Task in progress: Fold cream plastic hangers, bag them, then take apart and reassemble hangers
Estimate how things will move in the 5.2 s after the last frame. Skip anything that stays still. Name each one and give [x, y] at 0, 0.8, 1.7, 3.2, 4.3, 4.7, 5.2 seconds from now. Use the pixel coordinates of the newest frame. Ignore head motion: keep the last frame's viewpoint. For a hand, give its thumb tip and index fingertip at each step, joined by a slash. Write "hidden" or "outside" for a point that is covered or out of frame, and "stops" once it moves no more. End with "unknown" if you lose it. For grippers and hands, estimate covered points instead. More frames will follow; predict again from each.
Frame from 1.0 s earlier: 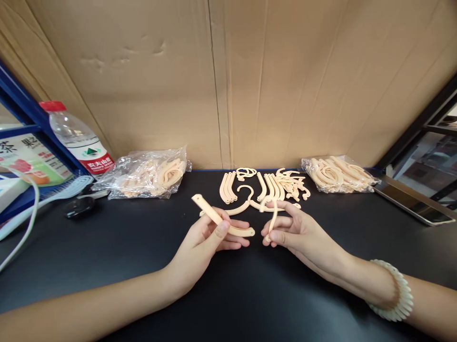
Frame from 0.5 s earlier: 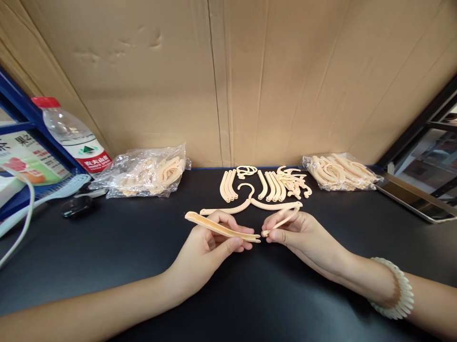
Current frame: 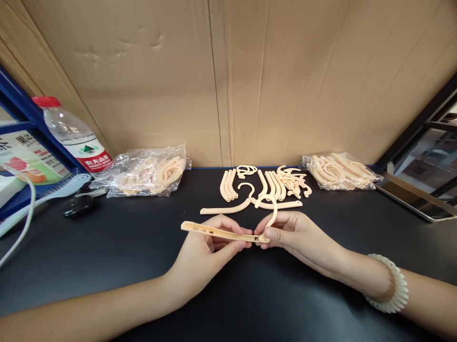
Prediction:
cream plastic hanger arm: [218, 233] [215, 252] [218, 232] [201, 220] [198, 221] [201, 223] [203, 225]
cream plastic hanger hook: [273, 212] [272, 212] [272, 214] [246, 200] [238, 199] [241, 203] [243, 206]
left hand: [249, 241]/[243, 238] [247, 246]/[243, 247] [254, 240]/[239, 240] [242, 226]/[241, 218] [242, 226]/[239, 224] [246, 229]/[241, 225] [247, 233]/[244, 228]
right hand: [262, 233]/[259, 234] [262, 234]/[259, 236] [255, 227]/[261, 232] [259, 197]/[257, 200] [264, 171]/[263, 173] [291, 178]/[286, 178] [267, 217]/[265, 205]

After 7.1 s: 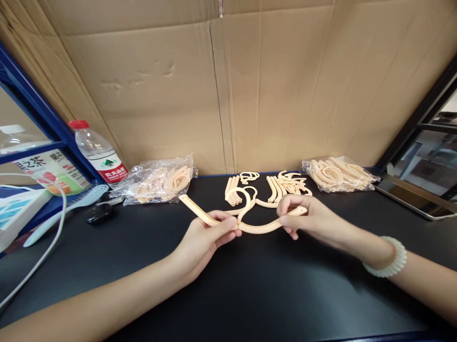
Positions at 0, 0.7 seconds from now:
cream plastic hanger arm: [206, 219] [235, 223]
cream plastic hanger hook: [246, 199] [261, 191]
cream plastic hanger arm: [272, 225] [281, 216]
left hand: [240, 218]/[235, 223] [228, 225]/[229, 227]
right hand: [277, 225]/[283, 222] [300, 211]/[304, 213]

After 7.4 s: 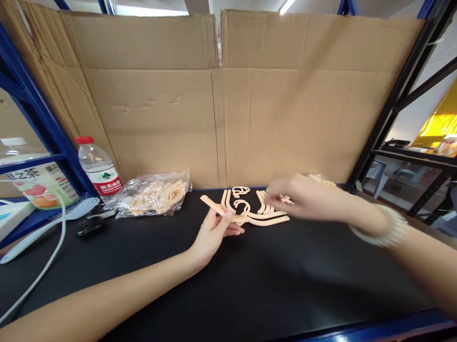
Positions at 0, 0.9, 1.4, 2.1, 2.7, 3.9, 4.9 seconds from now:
cream plastic hanger arm: [220, 211] [220, 211] [222, 212] [225, 228] [226, 235] [227, 232] [225, 224]
cream plastic hanger hook: hidden [238, 189] [256, 173] [263, 212] [263, 218] [265, 224] [249, 216]
left hand: [235, 210]/[229, 212] [239, 214]/[232, 215] [244, 222]/[234, 219] [251, 236]/[240, 234] [252, 239]/[246, 239] [257, 242]/[245, 242] [254, 235]/[251, 240]

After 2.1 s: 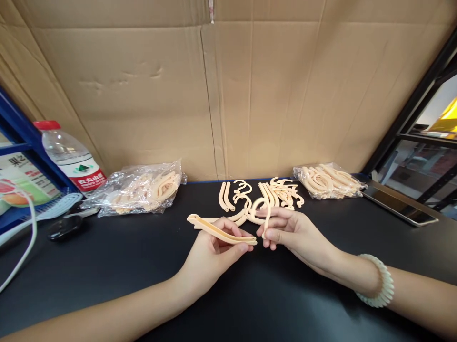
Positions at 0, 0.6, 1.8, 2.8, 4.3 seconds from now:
cream plastic hanger arm: [221, 234] [221, 244] [222, 241] [221, 230] [206, 238]
cream plastic hanger hook: [267, 214] [268, 222] [270, 230] [251, 219] [239, 214]
left hand: [253, 245]/[239, 242] [254, 249]/[246, 248] [261, 255]/[245, 254] [256, 245]/[252, 249] [251, 240]/[248, 237]
right hand: [263, 233]/[259, 215] [262, 244]/[259, 244] [258, 250]/[265, 249] [269, 205]/[266, 206] [270, 226]/[268, 220]

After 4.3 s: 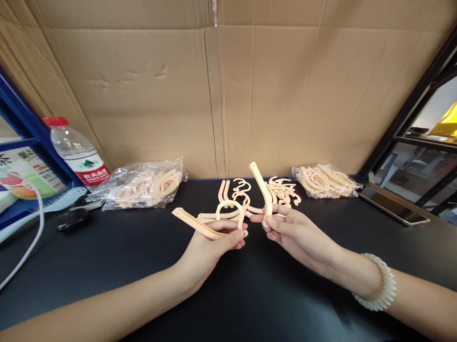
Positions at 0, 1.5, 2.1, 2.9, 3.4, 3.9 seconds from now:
cream plastic hanger arm: [206, 230] [213, 236] [212, 226] [227, 234] [226, 226] [230, 225]
cream plastic hanger hook: [238, 209] [239, 233] [242, 212] [251, 202] [247, 200] [246, 202]
cream plastic hanger arm: [264, 192] [270, 218] [276, 216] [280, 223] [275, 222] [278, 227]
left hand: [248, 233]/[245, 230] [254, 246]/[250, 243] [248, 234]/[241, 234] [217, 234]/[219, 237] [215, 223]/[214, 227] [224, 232]/[231, 228]
right hand: [266, 220]/[265, 215] [257, 241]/[252, 242] [256, 237]/[259, 231] [284, 225]/[289, 222] [283, 220]/[283, 219] [301, 228]/[299, 230]

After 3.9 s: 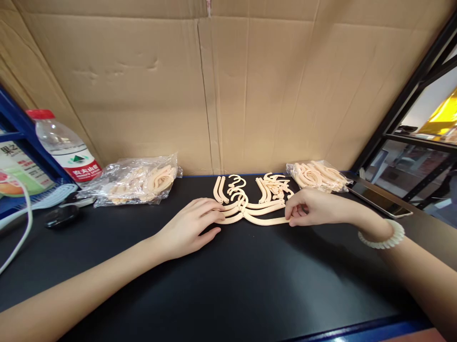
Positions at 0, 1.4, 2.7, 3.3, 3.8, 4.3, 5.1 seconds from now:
cream plastic hanger hook: hidden hidden hidden hidden [238, 198] [244, 198] [248, 201]
cream plastic hanger arm: [271, 221] [271, 220] [271, 220] [271, 220] [263, 218] stops
left hand: [218, 227]/[225, 223] [219, 222]/[225, 224] [217, 223]/[222, 224] [210, 224]/[216, 211] [205, 217]/[215, 208] [203, 217]/[214, 211] [207, 216]/[216, 209]
right hand: [293, 221]/[291, 223] [359, 303]/[347, 299] outside/[311, 305] [338, 303]/[310, 278] [275, 225]/[268, 209] [276, 221]/[271, 210] [280, 227]/[274, 215]

